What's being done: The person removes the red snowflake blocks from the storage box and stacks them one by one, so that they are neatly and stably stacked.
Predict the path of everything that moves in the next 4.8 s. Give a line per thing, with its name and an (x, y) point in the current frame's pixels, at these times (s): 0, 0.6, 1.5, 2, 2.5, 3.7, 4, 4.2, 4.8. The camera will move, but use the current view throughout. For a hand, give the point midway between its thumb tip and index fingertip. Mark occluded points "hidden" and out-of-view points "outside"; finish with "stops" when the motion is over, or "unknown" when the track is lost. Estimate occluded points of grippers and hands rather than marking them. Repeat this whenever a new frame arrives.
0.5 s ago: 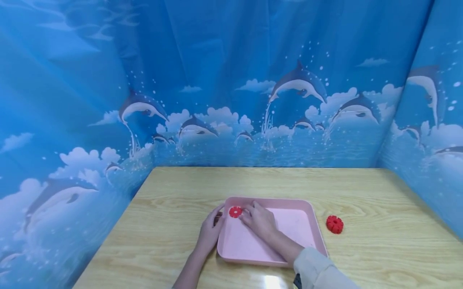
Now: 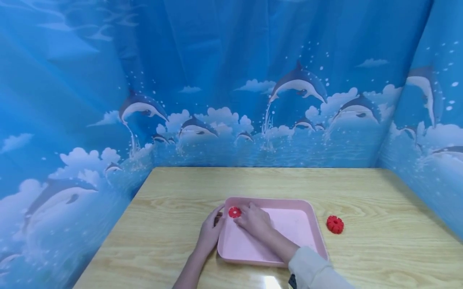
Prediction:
red snowflake block: (234, 212) (235, 212) (240, 211) (258, 210) (277, 210) (333, 212) (336, 214) (336, 217) (337, 221)
right hand: (237, 214) (236, 214) (241, 214) (261, 213) (280, 213) (336, 214) (340, 217) (341, 219) (340, 222)

